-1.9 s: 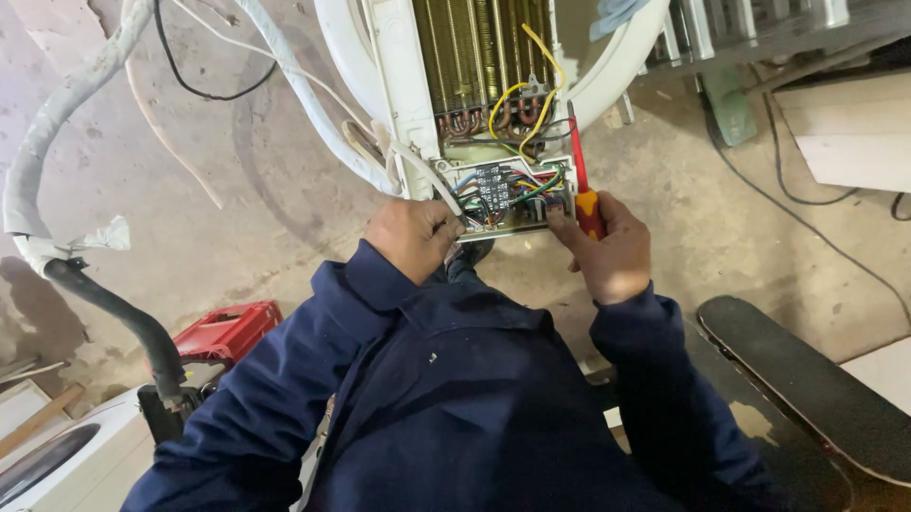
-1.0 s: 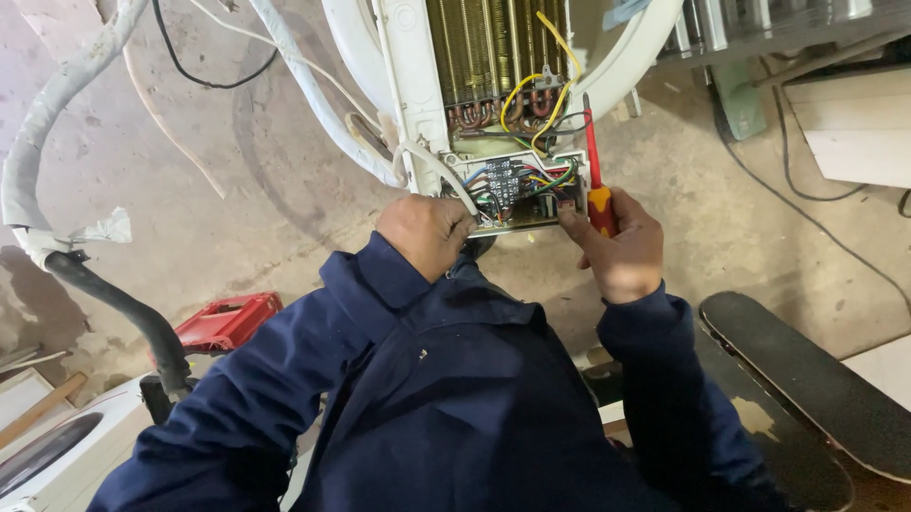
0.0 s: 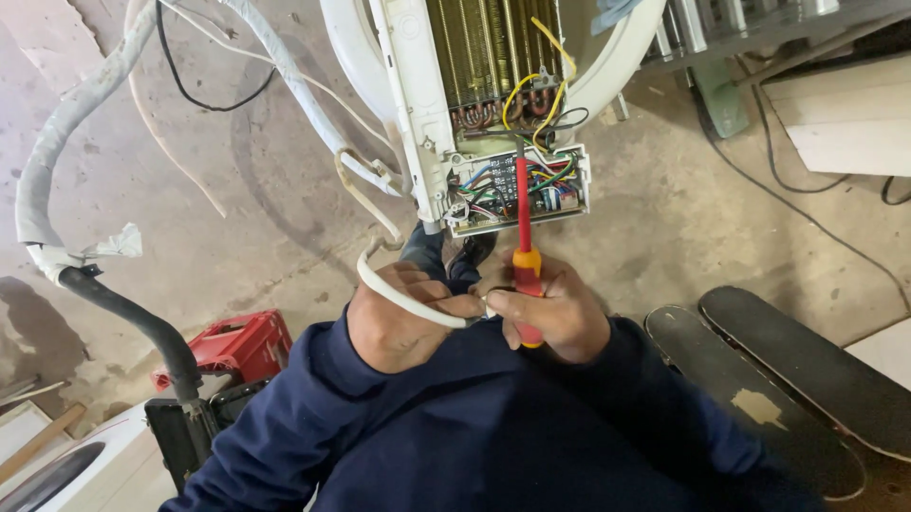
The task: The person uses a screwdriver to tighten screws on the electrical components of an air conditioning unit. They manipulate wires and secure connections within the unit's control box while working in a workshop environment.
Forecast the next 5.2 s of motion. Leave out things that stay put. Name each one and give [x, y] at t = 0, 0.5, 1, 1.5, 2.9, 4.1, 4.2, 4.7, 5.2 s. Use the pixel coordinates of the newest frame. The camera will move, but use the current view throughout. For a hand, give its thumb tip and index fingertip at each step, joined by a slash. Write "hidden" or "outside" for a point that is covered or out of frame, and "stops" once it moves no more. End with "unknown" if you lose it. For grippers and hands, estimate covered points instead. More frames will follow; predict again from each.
red and yellow screwdriver: [525, 252] [544, 266] [547, 270] [601, 213] [674, 259] [670, 281] [668, 277] [654, 255] [640, 245]
white flat cable with connector: [387, 292] [408, 233] [380, 253] [361, 191] [394, 196] [395, 210] [394, 211] [391, 207] [374, 221]
left hand: [461, 313]/[476, 302] [456, 306]/[451, 276] [449, 293]/[465, 266] [429, 252]/[450, 219] [461, 239]/[476, 221] [472, 236]/[468, 232] [474, 233]/[470, 227] [471, 233]/[470, 224] [468, 241]/[463, 228]
right hand: [500, 295]/[493, 262] [499, 296]/[512, 244] [502, 292]/[513, 245] [552, 225]/[568, 189] [628, 264]/[643, 244] [625, 287]/[634, 274] [622, 284]/[631, 272] [608, 263]/[611, 252] [596, 254]/[602, 242]

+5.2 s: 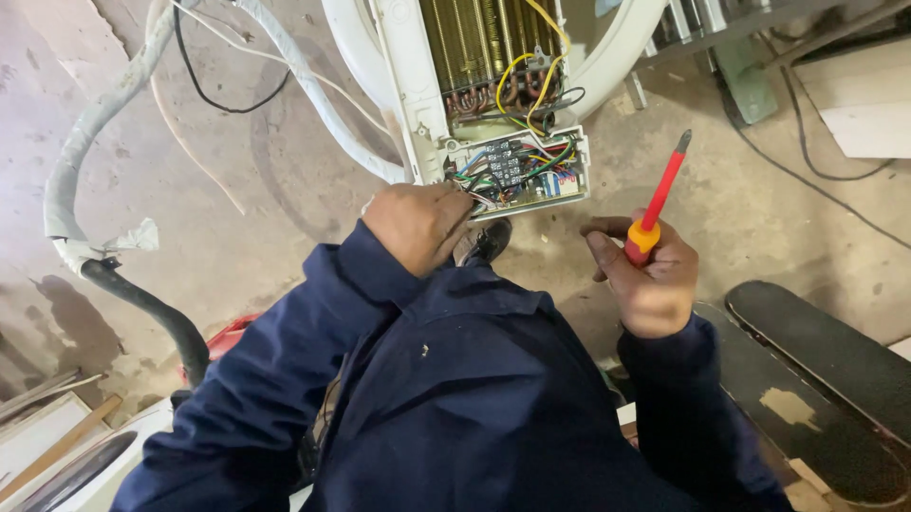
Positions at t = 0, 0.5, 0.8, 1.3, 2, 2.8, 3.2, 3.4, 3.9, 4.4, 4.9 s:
red and yellow screwdriver: [646, 228] [530, 252] [515, 246] [540, 231] [650, 222] [624, 272] [517, 325] [457, 341] [433, 290] [435, 304] [447, 285]
white flat cable with connector: [369, 206] [446, 258] [441, 263] [392, 220] [386, 191] [431, 252] [389, 275] [370, 247] [393, 244] [405, 265] [359, 272]
left hand: [465, 226]/[460, 213] [450, 260]/[458, 272] [460, 275]/[465, 285] [455, 251]/[456, 238] [470, 219]/[470, 213] [444, 263]/[436, 250] [366, 282]/[380, 279] [361, 270]/[376, 275] [428, 213]/[431, 220] [462, 136]/[461, 135] [479, 172]/[482, 175]
right hand: [600, 238]/[606, 226] [493, 263]/[495, 235] [480, 265]/[482, 255] [502, 248]/[508, 234] [599, 230]/[605, 223] [580, 280]/[596, 265] [475, 314]/[486, 301] [423, 328]/[441, 314] [397, 282]/[415, 254] [410, 268]/[423, 271] [412, 267]/[432, 268]

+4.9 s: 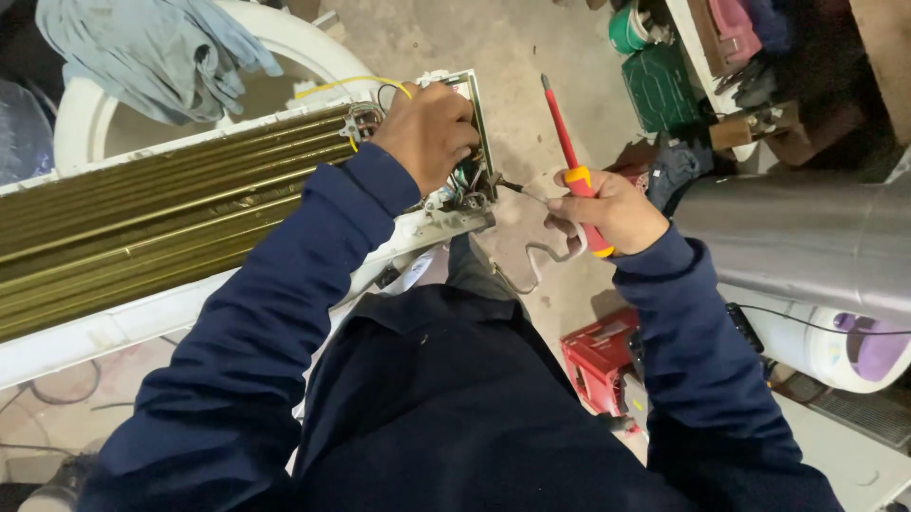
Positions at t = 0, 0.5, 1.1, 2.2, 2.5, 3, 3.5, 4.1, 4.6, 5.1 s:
red and yellow screwdriver: [575, 171] [566, 147] [532, 112] [498, 114] [502, 126] [502, 121] [509, 114] [511, 111] [535, 121] [516, 127]
white flat cable with connector: [567, 253] [583, 226] [564, 201] [534, 199] [533, 207] [537, 204] [538, 204] [527, 202] [531, 207] [518, 209]
left hand: [469, 150]/[471, 147] [459, 140]/[468, 137] [460, 141]/[461, 131] [458, 161]/[455, 131] [459, 159]/[458, 122] [467, 167]/[459, 116] [464, 163]/[455, 124] [467, 164]/[458, 124] stops
right hand: [560, 205]/[557, 188] [554, 189]/[557, 183] [528, 160]/[535, 164] [495, 161]/[514, 175] [494, 167]/[509, 172] [499, 166]/[508, 168] [505, 160]/[510, 160] [500, 153]/[496, 144] [513, 157]/[514, 145] [495, 161]/[496, 148]

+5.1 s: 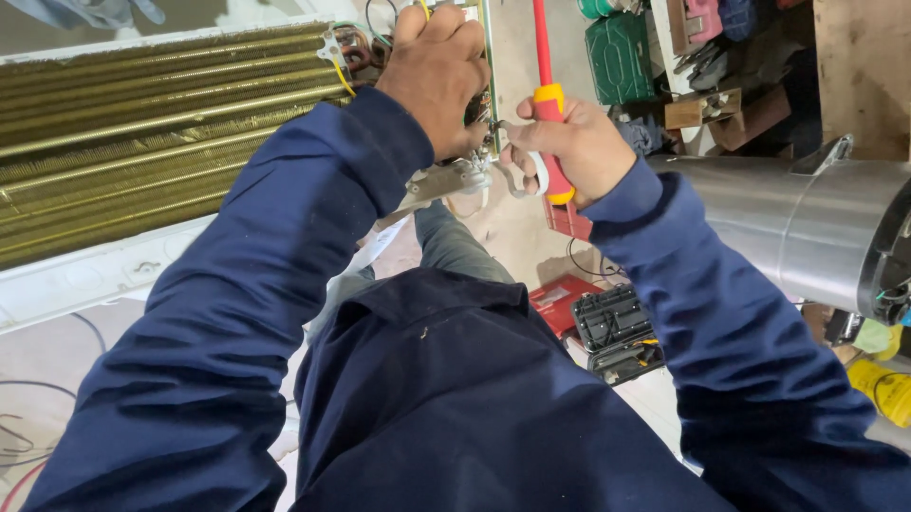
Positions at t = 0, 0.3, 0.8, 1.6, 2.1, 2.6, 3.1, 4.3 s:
red and yellow screwdriver: [547, 94] [536, 97] [517, 90] [536, 95] [524, 91] [523, 87] [518, 79] [524, 89]
white flat cable with connector: [538, 185] [546, 199] [535, 196] [542, 191] [546, 195] [544, 194] [519, 196] [507, 182]
left hand: [482, 130]/[478, 88] [480, 129]/[474, 89] [478, 126]/[476, 84] [466, 108]/[474, 89] [475, 120]/[471, 86] [474, 115]/[475, 82] [475, 100]/[473, 73] [477, 93]/[475, 72]
right hand: [520, 130]/[519, 114] [509, 133]/[515, 131] [499, 131]/[497, 131] [506, 128]/[514, 131] [501, 131]/[528, 116] [498, 130]/[529, 114] [491, 124]/[508, 113] [498, 128]/[507, 118]

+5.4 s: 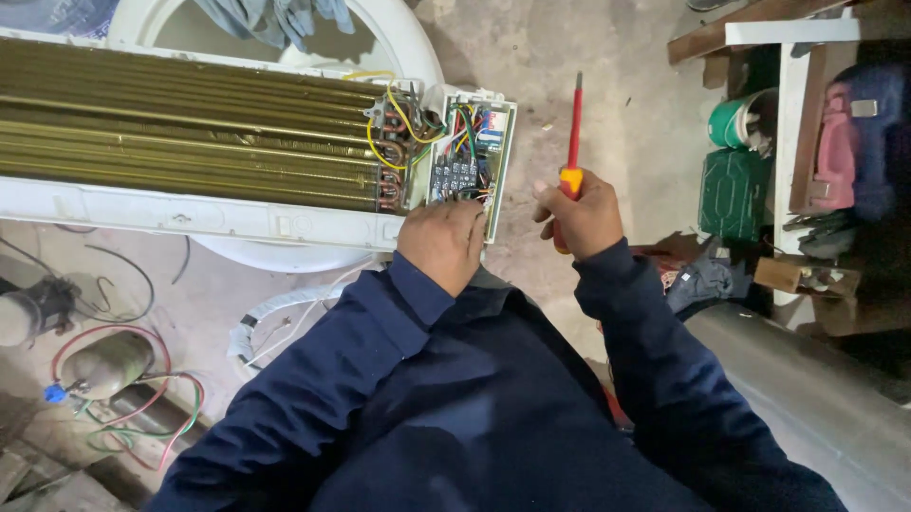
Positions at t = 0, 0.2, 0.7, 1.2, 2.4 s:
red and yellow screwdriver: [571, 172] [546, 180] [532, 182] stops
right hand: [538, 187]/[548, 191] [520, 196]/[531, 203] [507, 203]/[513, 199] stops

